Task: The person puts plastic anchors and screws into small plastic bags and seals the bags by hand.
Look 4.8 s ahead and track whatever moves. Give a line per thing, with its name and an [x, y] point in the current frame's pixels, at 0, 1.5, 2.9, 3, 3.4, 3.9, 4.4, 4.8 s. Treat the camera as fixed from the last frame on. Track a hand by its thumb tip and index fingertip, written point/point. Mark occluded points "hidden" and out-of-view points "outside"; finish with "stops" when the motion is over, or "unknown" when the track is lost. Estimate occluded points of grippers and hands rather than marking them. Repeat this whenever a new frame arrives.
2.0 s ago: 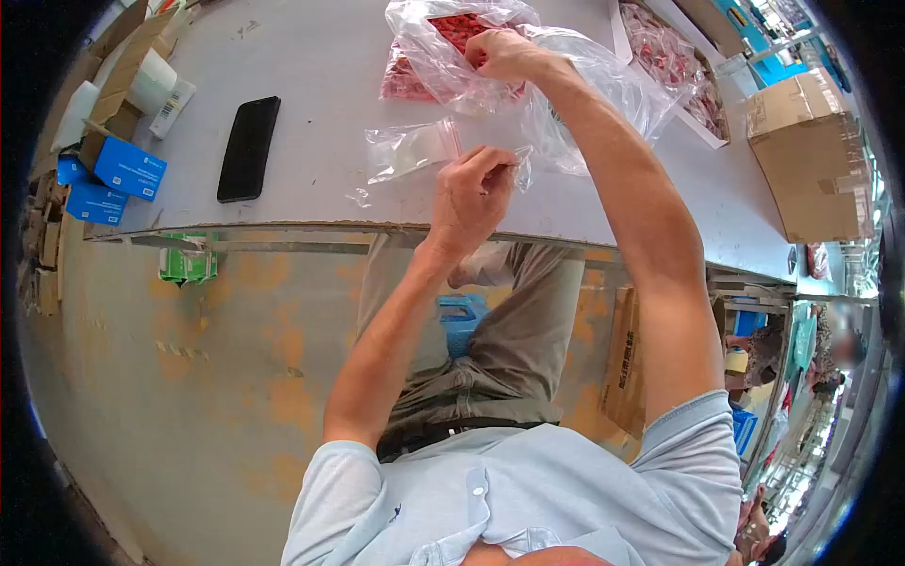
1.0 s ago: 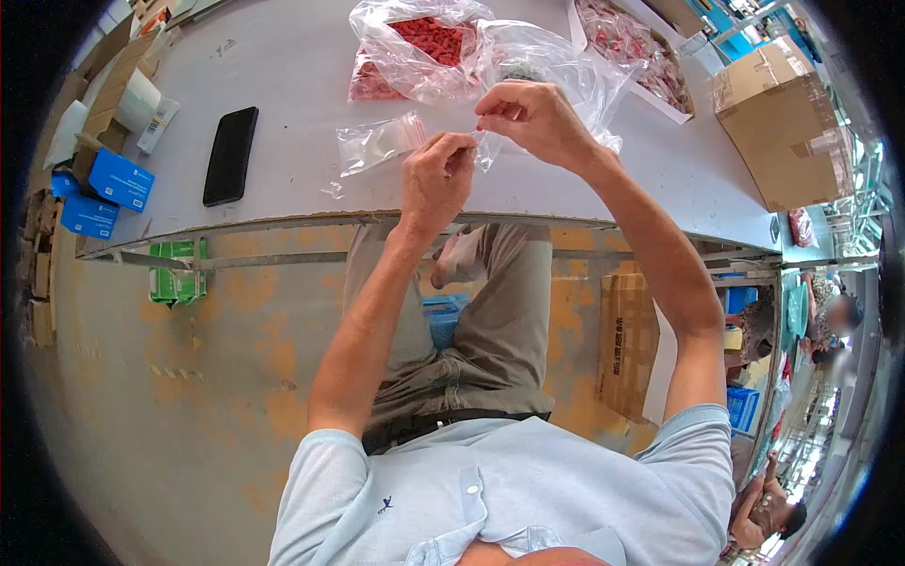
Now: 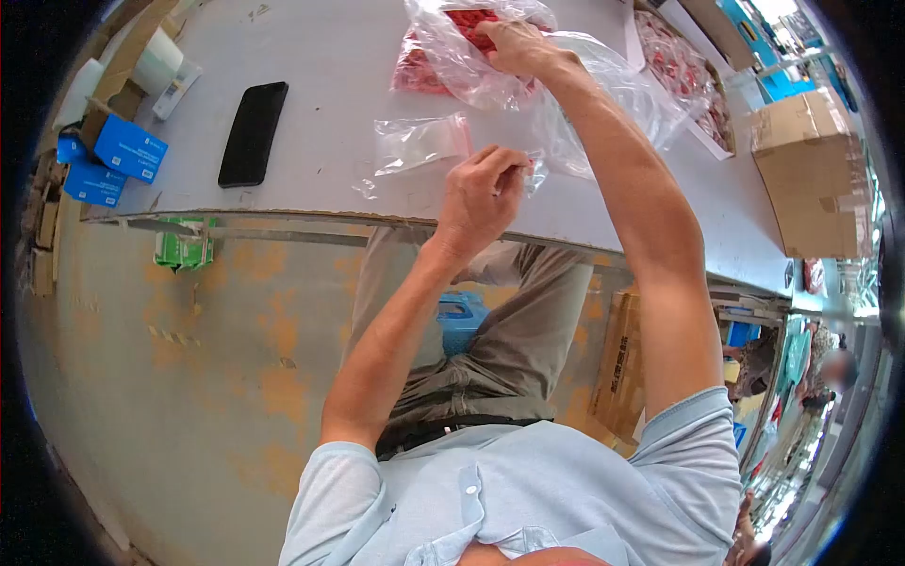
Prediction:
small clear zip bag: [533, 171] [538, 184] [531, 190] [532, 194] [531, 194] [534, 189] stops
left hand: [518, 168]/[523, 163] [524, 173]/[531, 168] [533, 174]/[534, 175] [532, 178]/[533, 179] [534, 180]/[533, 180] [526, 172]/[526, 172] [522, 168]/[526, 166] [524, 169]/[527, 164]
right hand: [493, 47]/[481, 38] [539, 149]/[548, 145] [545, 171]/[535, 171] [545, 174]/[535, 173] [545, 176]/[536, 173] [551, 174]/[542, 173] [560, 171]/[551, 171] [561, 169]/[549, 171]

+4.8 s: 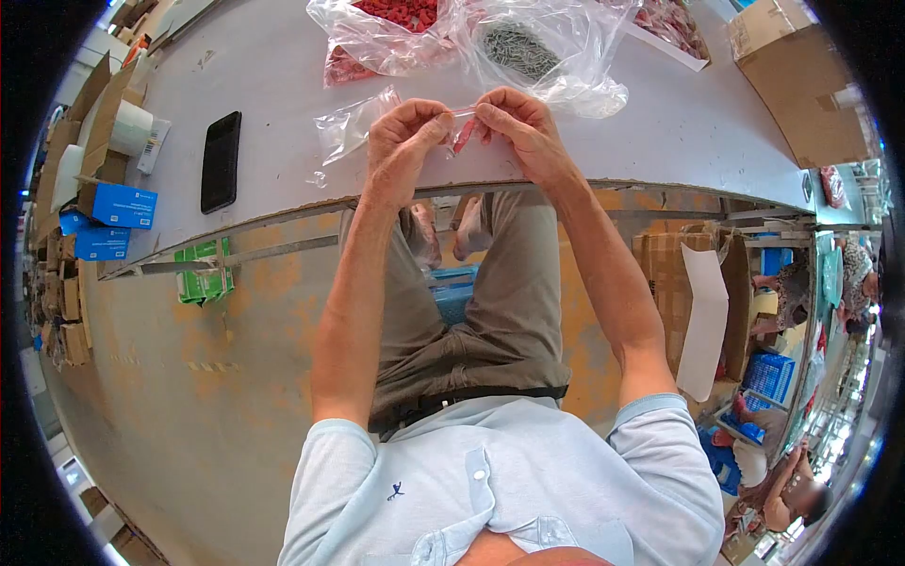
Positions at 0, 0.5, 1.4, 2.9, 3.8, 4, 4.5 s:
small clear zip bag: [465, 130] [458, 135] [460, 142] [463, 136] [455, 142] [453, 145] [456, 152]
right hand: [484, 106]/[475, 112] [476, 110]/[469, 115] [467, 122]/[464, 122] [471, 115]/[468, 115] [473, 111]/[468, 119] [467, 125]/[464, 131] [464, 141]/[461, 141]

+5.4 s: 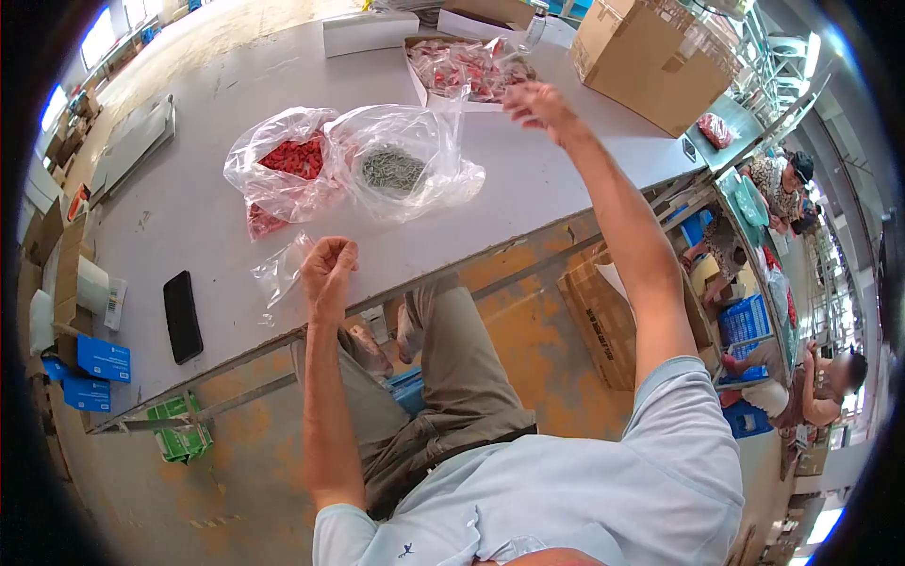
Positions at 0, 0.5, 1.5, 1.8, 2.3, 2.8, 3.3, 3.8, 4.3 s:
left hand: [352, 243]/[353, 247] [349, 242]/[350, 242] [165, 236]/[157, 195] [209, 307]/[198, 263] [247, 368]/[233, 315] [232, 403]/[219, 347] [243, 442]/[227, 381] [236, 454]/[218, 387] [223, 489]/[202, 424]
right hand: [512, 94]/[509, 101] [493, 198]/[480, 196] [649, 247]/[720, 354] [766, 361]/[782, 406] [842, 364]/[848, 401] [826, 297]/[835, 335] [829, 288]/[829, 326] [777, 246]/[763, 282] unknown

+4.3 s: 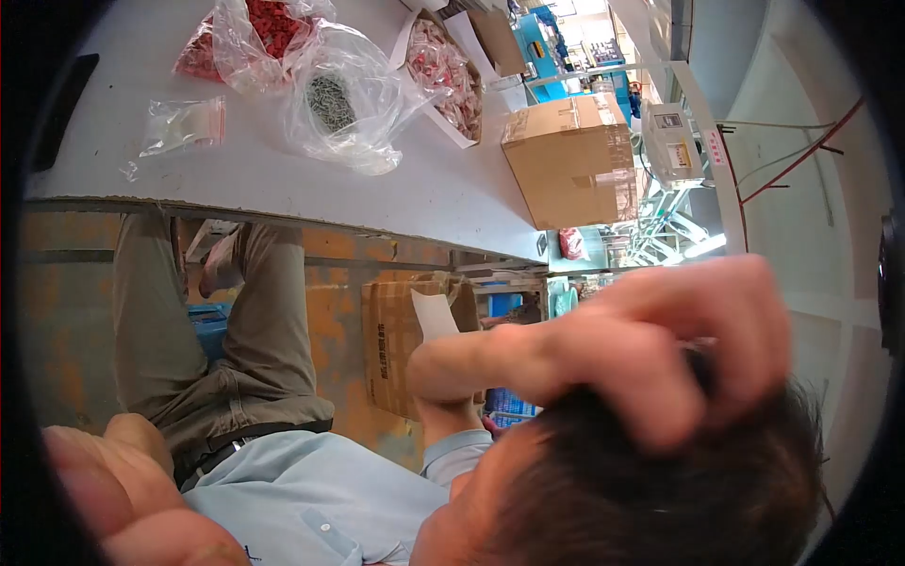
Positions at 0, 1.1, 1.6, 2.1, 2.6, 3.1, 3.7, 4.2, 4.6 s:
left hand: [133, 485]/[107, 313] [146, 526]/[103, 356] [144, 540]/[96, 379] [163, 522]/[119, 353] [179, 520]/[136, 348] outside/[90, 337] outside/[405, 23] outside/[534, 142] outside/[285, 382]
right hand: [791, 338]/[754, 402] [668, 348]/[643, 378] [721, 398]/[679, 420] [656, 358]/[588, 396] [689, 397]/[611, 435] [729, 319]/[682, 367] [522, 413]/[512, 374] [439, 408]/[440, 380] [389, 277]/[380, 289]

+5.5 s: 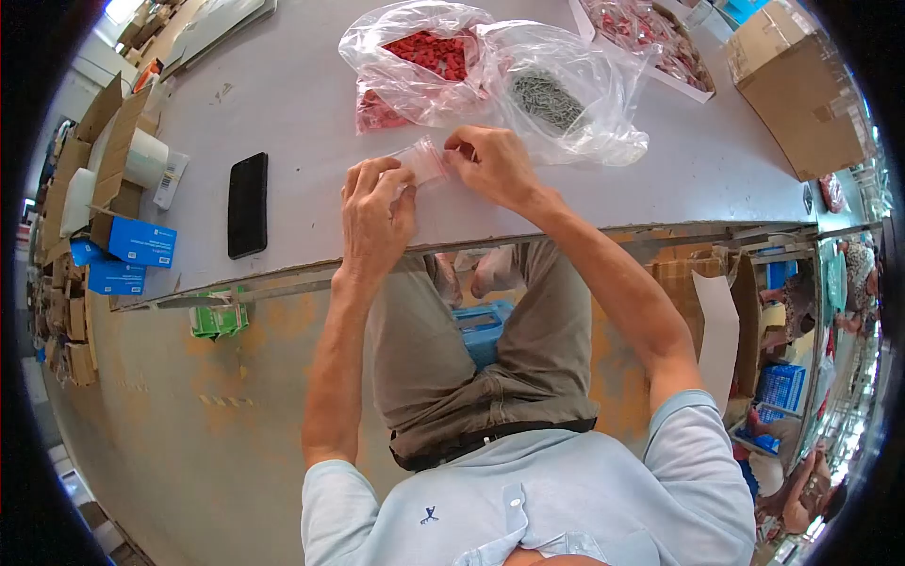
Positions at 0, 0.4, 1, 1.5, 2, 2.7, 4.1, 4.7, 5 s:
small clear zip bag: hidden [418, 162] [436, 158] [450, 155] [485, 160] [529, 181] [530, 199] [534, 212] [534, 212]
stack of clear zip bags: [410, 167] [394, 172] [403, 170] [394, 172] [397, 175] [389, 174] stops
left hand: [409, 185]/[408, 176] [404, 179]/[396, 167] [428, 188]/[414, 148] [417, 185]/[406, 154] [438, 163]/[421, 133] [510, 190]/[503, 193] [519, 184]/[518, 188] [524, 193]/[523, 191] [527, 196]/[526, 197]
right hand: [445, 150]/[452, 145] [419, 153]/[429, 159] [441, 148]/[436, 149] [456, 130]/[454, 129] [496, 142]/[492, 139] [557, 175]/[555, 168] [541, 180]/[534, 191] [545, 191]/[540, 200] [545, 191]/[542, 200]

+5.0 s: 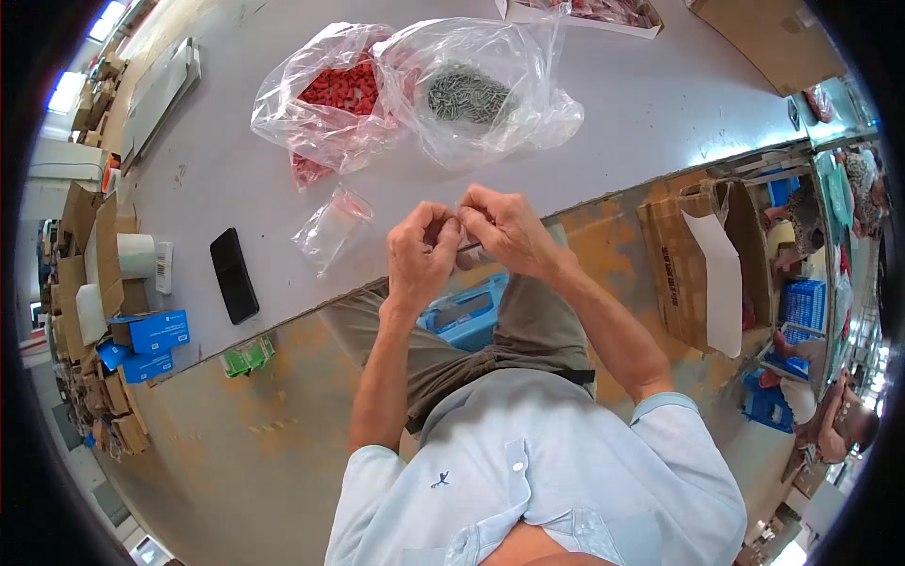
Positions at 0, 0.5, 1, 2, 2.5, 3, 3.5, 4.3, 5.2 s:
small clear zip bag: [461, 233] [465, 233] [468, 244] [471, 249] [473, 240] [477, 243] [475, 234] [445, 219] [435, 190]
left hand: [451, 220]/[452, 220] [459, 225]/[460, 224] [461, 233]/[462, 237] [459, 232]/[460, 237] [466, 223]/[467, 227] [467, 234]/[472, 240] [456, 221]/[453, 219] [447, 237]/[446, 229] [427, 203]/[424, 194]
right hand: [466, 212]/[468, 217] [474, 216]/[473, 219] [475, 224]/[471, 230] [478, 231]/[483, 236] [475, 218]/[480, 239] [484, 233]/[489, 250] [488, 223]/[496, 244] [480, 163]/[478, 163] [466, 91]/[465, 89]

